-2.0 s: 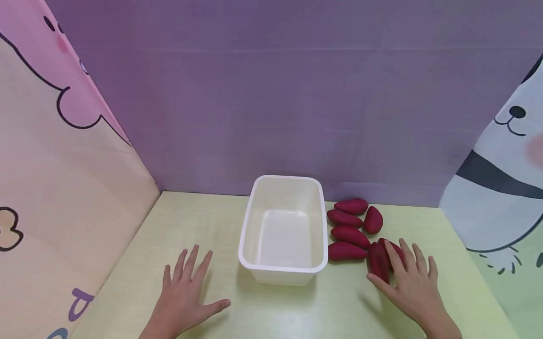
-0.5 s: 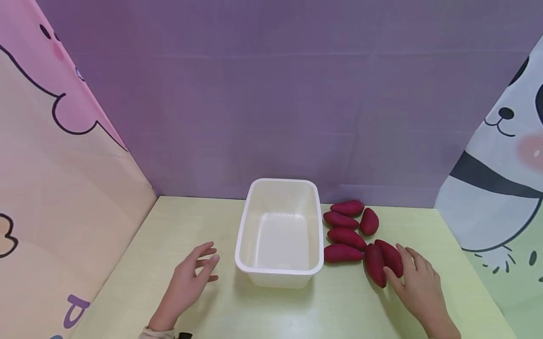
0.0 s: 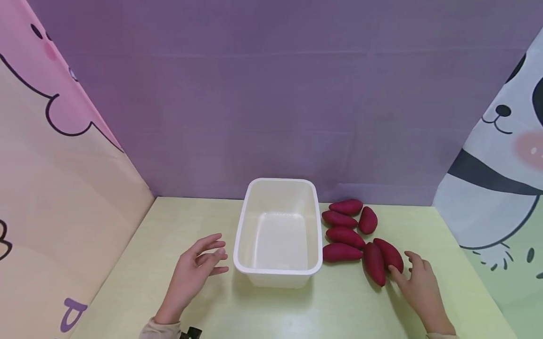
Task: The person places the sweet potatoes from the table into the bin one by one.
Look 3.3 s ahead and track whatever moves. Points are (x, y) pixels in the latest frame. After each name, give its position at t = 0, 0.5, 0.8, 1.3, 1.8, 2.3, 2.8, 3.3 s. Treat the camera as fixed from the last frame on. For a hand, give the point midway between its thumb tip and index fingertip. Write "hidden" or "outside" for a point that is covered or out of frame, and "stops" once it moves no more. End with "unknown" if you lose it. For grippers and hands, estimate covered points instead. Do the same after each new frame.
red-purple sweet potato: (389, 254) (389, 254) (389, 253) (389, 250) (385, 235) (367, 210) (334, 183) (287, 173)
left hand: (218, 240) (228, 241) (231, 242) stops
right hand: (387, 257) (388, 257) (389, 257) (391, 255) (387, 239) (369, 214) (336, 188) (292, 176)

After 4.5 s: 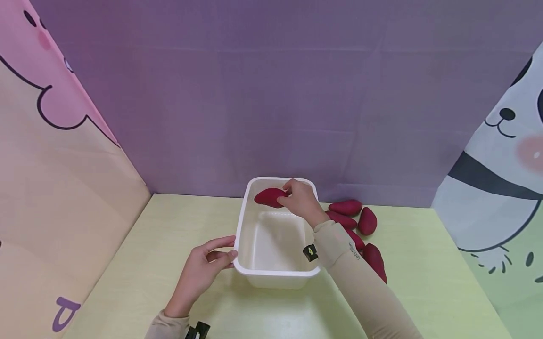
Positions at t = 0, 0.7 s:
red-purple sweet potato: (271, 198) (274, 227)
right hand: (274, 193) (275, 181)

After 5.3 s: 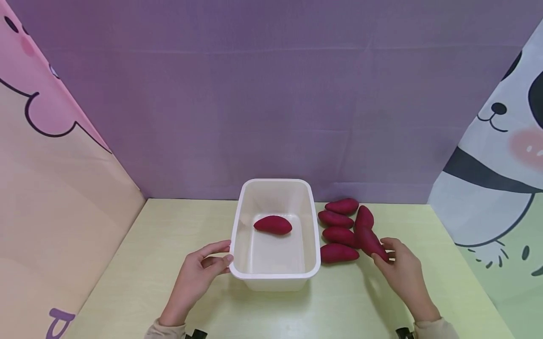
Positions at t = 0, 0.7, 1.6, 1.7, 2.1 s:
red-purple sweet potato: (370, 242) (353, 212) (293, 177) (286, 177) (270, 181)
right hand: (366, 245) (349, 217) (293, 183) (287, 182) (272, 183)

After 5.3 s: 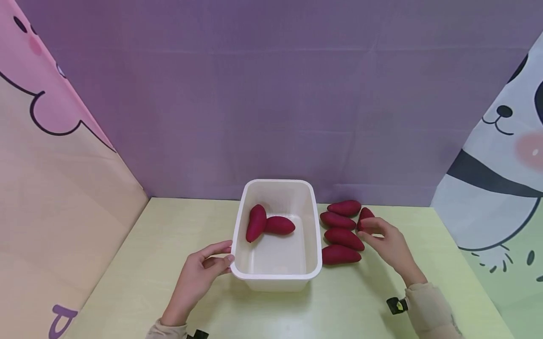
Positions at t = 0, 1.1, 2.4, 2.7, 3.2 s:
red-purple sweet potato: (344, 238) (344, 238) (344, 221) (340, 205) (342, 196)
right hand: (349, 226) (348, 240) (353, 219) (348, 206) (349, 196)

